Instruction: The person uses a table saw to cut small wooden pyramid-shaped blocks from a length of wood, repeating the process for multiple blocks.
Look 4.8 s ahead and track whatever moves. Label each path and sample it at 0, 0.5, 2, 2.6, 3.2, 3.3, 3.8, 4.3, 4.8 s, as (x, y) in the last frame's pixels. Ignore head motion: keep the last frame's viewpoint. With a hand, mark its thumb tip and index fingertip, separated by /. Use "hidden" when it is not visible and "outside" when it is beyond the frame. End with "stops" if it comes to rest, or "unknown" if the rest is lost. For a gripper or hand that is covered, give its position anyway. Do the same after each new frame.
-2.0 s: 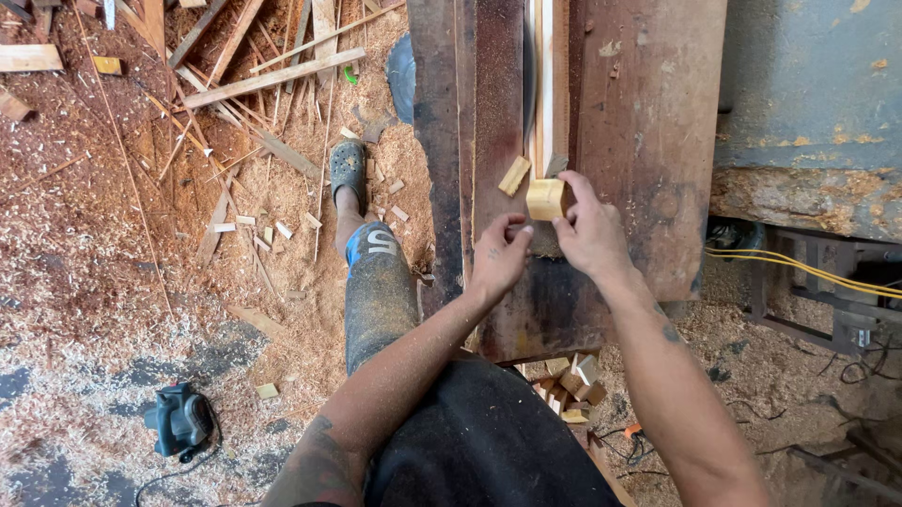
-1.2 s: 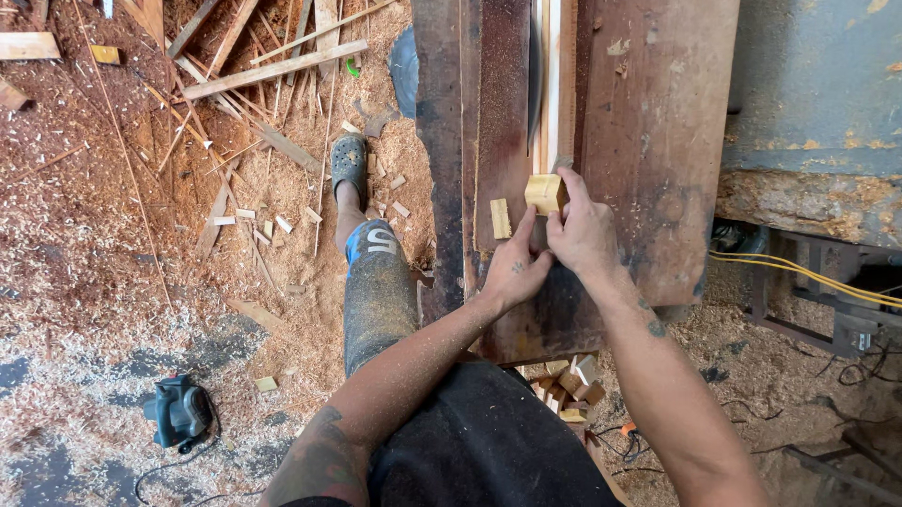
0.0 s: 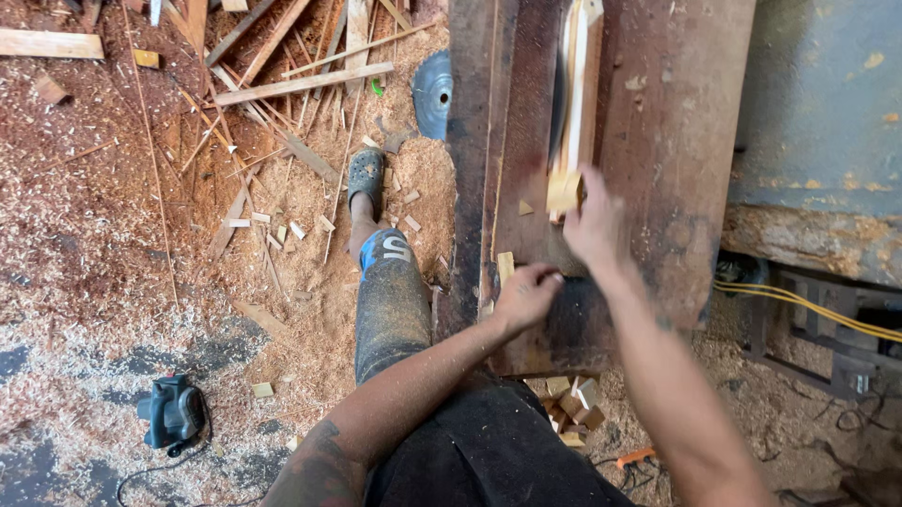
yellow wooden block: (564, 192) (567, 266) (571, 122) (564, 353) hidden hidden hidden hidden hidden
brown wooden block with pale cut faces: hidden hidden hidden hidden (514, 449) (515, 450) (538, 436) (562, 331) (557, 211)
left hand: (557, 279)/(557, 270) (554, 256)/(567, 240) (583, 330)/(585, 299) (487, 366)/(510, 335) (364, 313)/(361, 310) (346, 314)/(345, 307) (453, 344)/(460, 330) (540, 327)/(548, 321) (543, 262)/(534, 225)
right hand: (571, 207)/(581, 164) (587, 283)/(580, 234) (570, 135)/(591, 80) (556, 381)/(587, 354) (496, 445)/(498, 459) (514, 430)/(524, 460) (545, 436)/(543, 427) (569, 359)/(594, 313) (556, 232)/(576, 185)

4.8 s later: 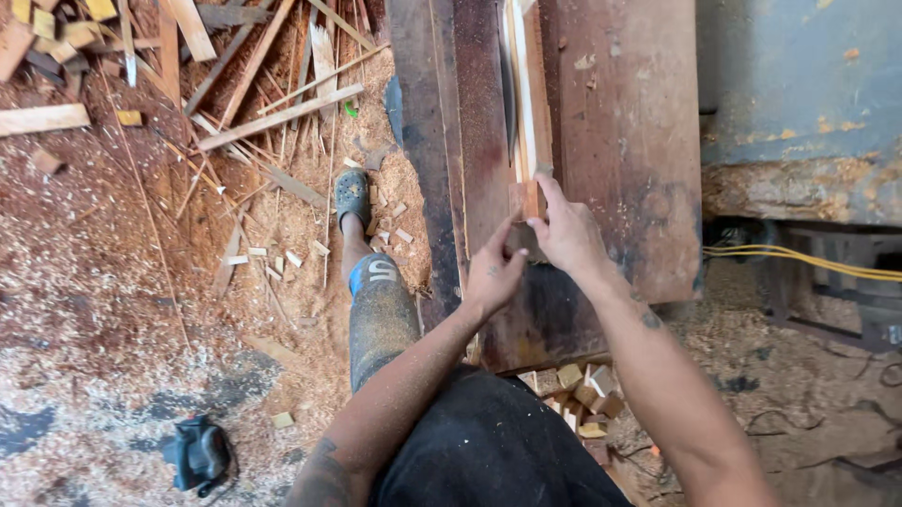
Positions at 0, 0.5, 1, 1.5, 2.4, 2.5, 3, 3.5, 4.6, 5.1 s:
brown wooden block with pale cut faces: (526, 200) (530, 179) (525, 144) (529, 94) (535, 229) (533, 214) (529, 178) (526, 143) (543, 240) (538, 205)
left hand: (523, 252)/(509, 218) (542, 253)/(514, 196) (544, 261)/(522, 216) (537, 274)/(522, 241) (517, 232)/(519, 211) (521, 240)/(510, 216) (543, 251)/(511, 194) (542, 263)/(521, 220) (524, 234)/(534, 235) (520, 242)/(511, 217)
right hand: (530, 221)/(540, 171) (541, 200)/(540, 150) (539, 164)/(538, 114) (531, 113)/(536, 59) (553, 247)/(548, 199) (545, 232)/(543, 187) (540, 195)/(542, 148) (539, 161)/(541, 112) (560, 259)/(562, 208) (550, 217)/(552, 175)

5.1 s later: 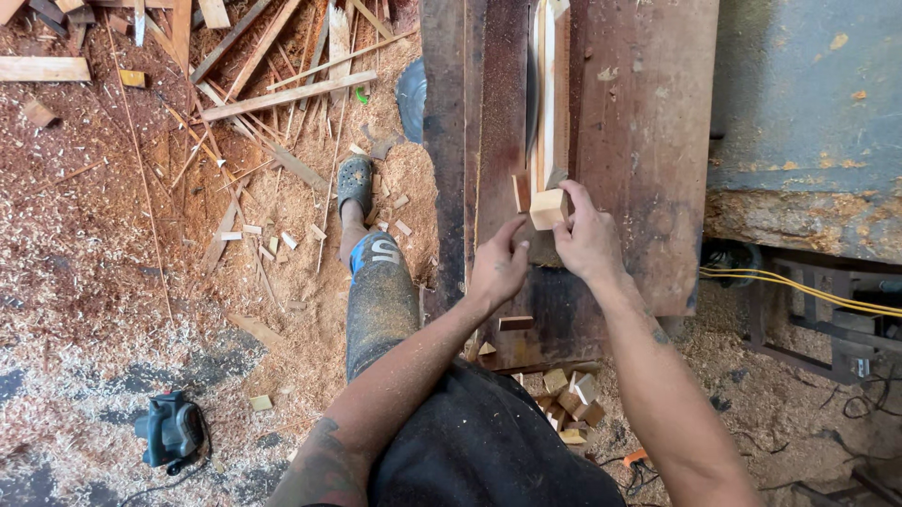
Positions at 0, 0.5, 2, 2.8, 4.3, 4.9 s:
brown wooden block with pale cut faces: (548, 208) (541, 198) (546, 237) (543, 192) (554, 358) hidden
left hand: (526, 244)/(519, 218) (532, 250)/(524, 227) (527, 234)/(537, 228) (552, 254)/(534, 205) (502, 364)/(520, 332) (456, 353)/(467, 327)
right hand: (559, 222)/(565, 180) (548, 211)/(557, 169) (572, 260)/(579, 231) (555, 209)/(561, 164) (549, 385)/(575, 361) (521, 425)/(523, 449)

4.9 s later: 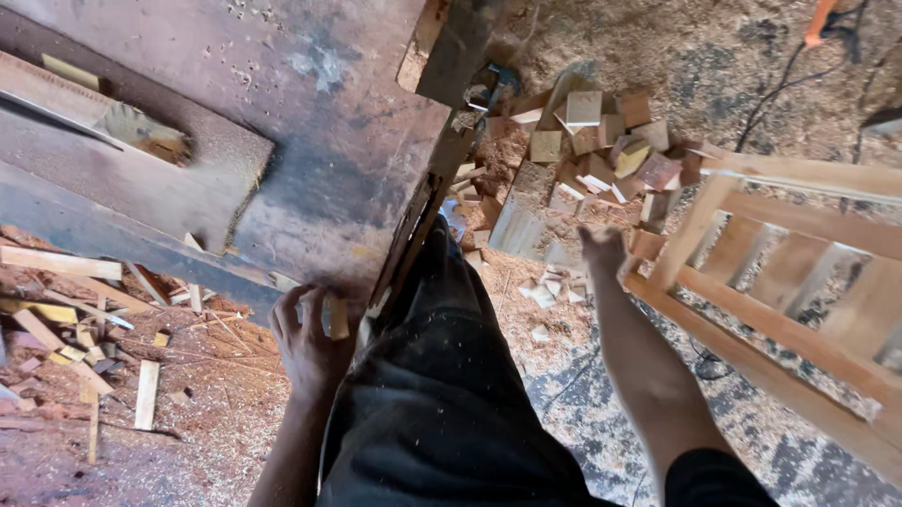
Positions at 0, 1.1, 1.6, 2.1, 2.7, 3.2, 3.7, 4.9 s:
red-faced wooden block: hidden (341, 214) (235, 228) (171, 152) (160, 121) (110, 108) (42, 64) (192, 136)
left hand: (354, 306)/(323, 287) (323, 227)/(336, 206) (230, 235)/(238, 212) (254, 182)/(232, 165) (268, 161)/(206, 144) (264, 182)/(232, 155) (255, 186)/(253, 168) (243, 177)/(235, 168)
right hand: (572, 217)/(608, 224) (373, 227)/(345, 170) (249, 237)/(194, 197) (201, 159)/(126, 114) (177, 131)/(107, 93) (135, 111)/(63, 73) (70, 77)/outside (225, 144)/(161, 104)

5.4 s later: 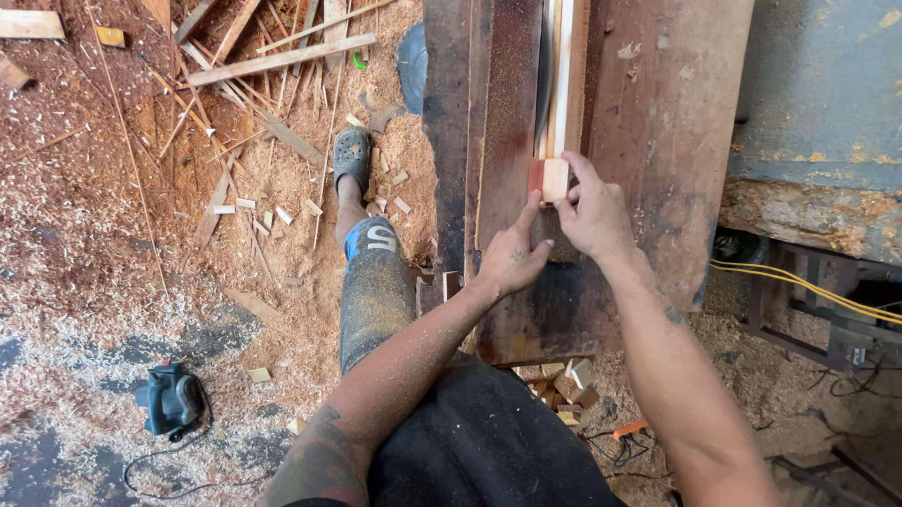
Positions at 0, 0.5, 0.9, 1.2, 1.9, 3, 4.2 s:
red-faced wooden block: (550, 179) (553, 138) (562, 92) (554, 180) (545, 225) (558, 120) (556, 208)
left hand: (546, 247)/(527, 188) (553, 236)/(536, 189) (551, 267)/(546, 237) (531, 241)/(527, 231) (525, 211)/(536, 210) (549, 264)/(544, 235) (527, 219)/(526, 202)
right hand: (559, 201)/(565, 152) (566, 159)/(571, 109) (568, 111)/(576, 55) (568, 200)/(575, 151) (562, 244)/(560, 196) (561, 132)/(576, 83) (566, 228)/(568, 183)

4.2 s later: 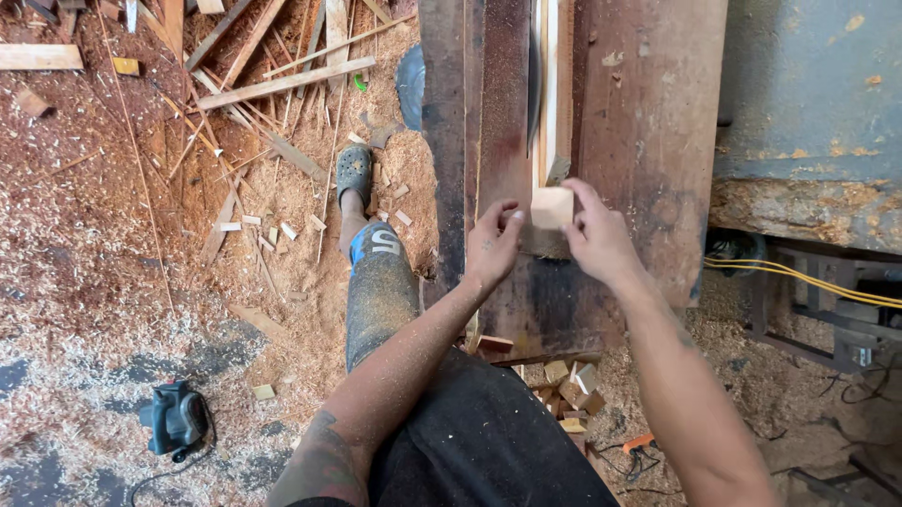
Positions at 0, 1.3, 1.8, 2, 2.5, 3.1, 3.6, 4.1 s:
red-faced wooden block: (551, 207) (544, 170) (554, 360) hidden hidden hidden hidden hidden
orange-brown wooden block: hidden hidden hidden hidden (489, 462) (536, 422) (541, 308) (540, 187)
left hand: (524, 219)/(522, 204) (498, 245)/(496, 229) (493, 303)/(503, 266) (472, 342)/(487, 321) (388, 317)/(389, 311) (495, 373)/(500, 357) (516, 303)/(524, 297) (529, 244)/(521, 210)
right hand: (561, 226)/(562, 182) (554, 183)/(557, 137) (548, 384)/(574, 357) (460, 449)/(481, 436) (475, 438)/(480, 445) (522, 437)/(542, 410) (551, 345)/(575, 297) (545, 208)/(558, 157)

